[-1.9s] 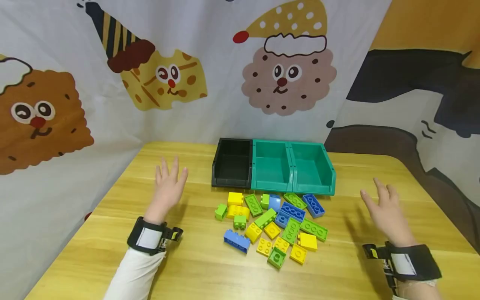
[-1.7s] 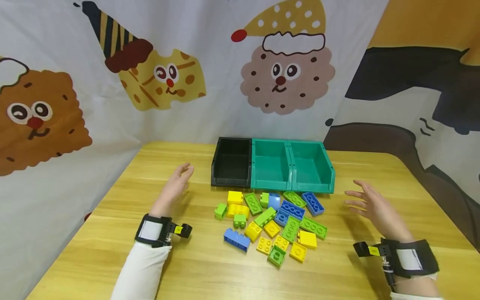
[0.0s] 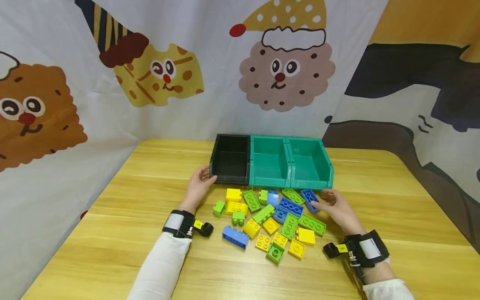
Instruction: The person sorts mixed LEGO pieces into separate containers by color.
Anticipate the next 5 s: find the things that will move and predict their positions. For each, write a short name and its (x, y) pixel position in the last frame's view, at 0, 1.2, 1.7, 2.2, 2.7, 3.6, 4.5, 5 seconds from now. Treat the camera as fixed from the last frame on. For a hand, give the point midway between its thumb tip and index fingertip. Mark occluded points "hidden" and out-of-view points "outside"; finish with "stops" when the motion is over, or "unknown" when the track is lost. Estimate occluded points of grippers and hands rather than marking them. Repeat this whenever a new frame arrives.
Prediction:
dark blue rectangular LEGO brick: (311, 200) (312, 202) (315, 199) (328, 176) (317, 156) (303, 172) stops
right hand: (320, 197) (317, 207) (321, 203) (335, 180) (324, 160) (310, 173) (308, 173) (314, 171)

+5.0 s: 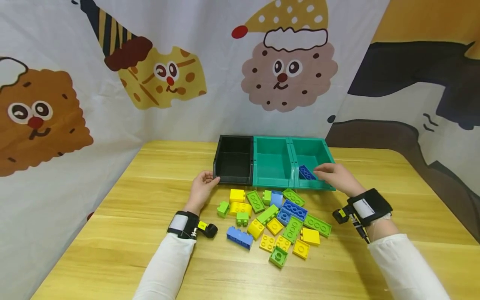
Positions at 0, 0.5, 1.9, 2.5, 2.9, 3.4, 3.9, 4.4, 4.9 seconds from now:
flat lime green LEGO plate: (318, 224) (318, 224) (317, 224) (317, 223) (320, 222) (320, 214) (313, 182) (295, 157) (274, 156)
right hand: (317, 171) (327, 190) (318, 229) (319, 230) (324, 226) (324, 217) (318, 185) (300, 158) (277, 158)

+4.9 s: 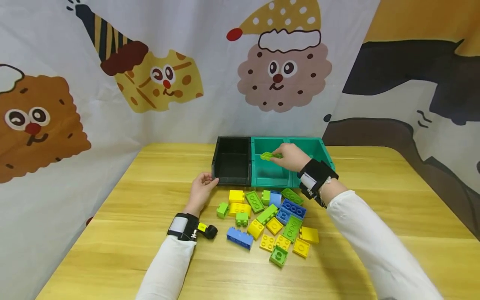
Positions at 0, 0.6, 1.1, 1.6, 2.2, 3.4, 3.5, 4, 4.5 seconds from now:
flat lime green LEGO plate: (271, 156) (267, 173) stops
right hand: (274, 158) (271, 176) (266, 178) (264, 178) (273, 174) (305, 200) (305, 202) (306, 208) (309, 229)

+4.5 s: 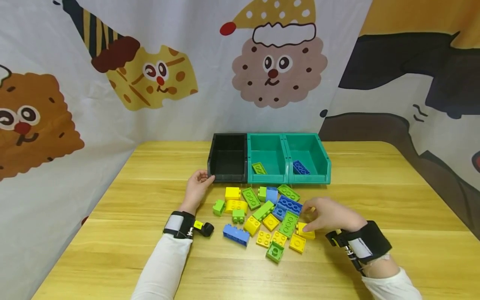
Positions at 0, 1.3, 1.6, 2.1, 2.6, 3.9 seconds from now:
yellow square LEGO brick: (305, 231) (308, 229) (312, 223) (311, 220) (310, 213) (235, 165)
right hand: (304, 225) (310, 232) (314, 227) (314, 225) (313, 214) (238, 162)

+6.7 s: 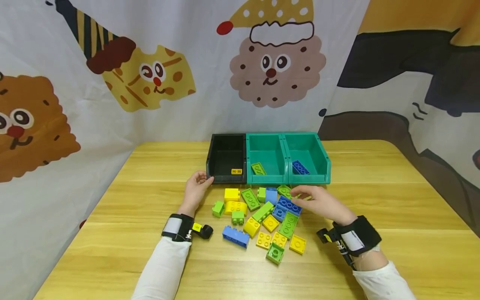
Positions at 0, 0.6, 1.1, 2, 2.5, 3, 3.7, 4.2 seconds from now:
dark blue rectangular LEGO brick: (289, 206) (290, 205) (290, 205) (290, 205) (290, 203) (294, 197) (308, 153) (304, 157)
right hand: (294, 198) (293, 206) (292, 207) (293, 209) (294, 207) (299, 199) (312, 157) (310, 162)

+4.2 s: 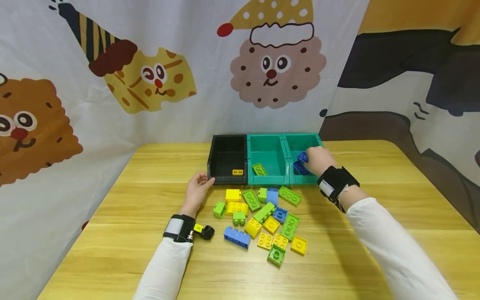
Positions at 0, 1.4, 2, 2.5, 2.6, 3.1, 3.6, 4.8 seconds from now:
dark blue rectangular LEGO brick: (305, 157) (305, 167) stops
flat lime green LEGO plate: (290, 196) (290, 196) (290, 196) (290, 196) (290, 196) (290, 196) (291, 194) (302, 197)
right hand: (311, 162) (308, 161) (312, 180) (318, 190) (318, 190) (300, 193) (294, 200) (304, 208)

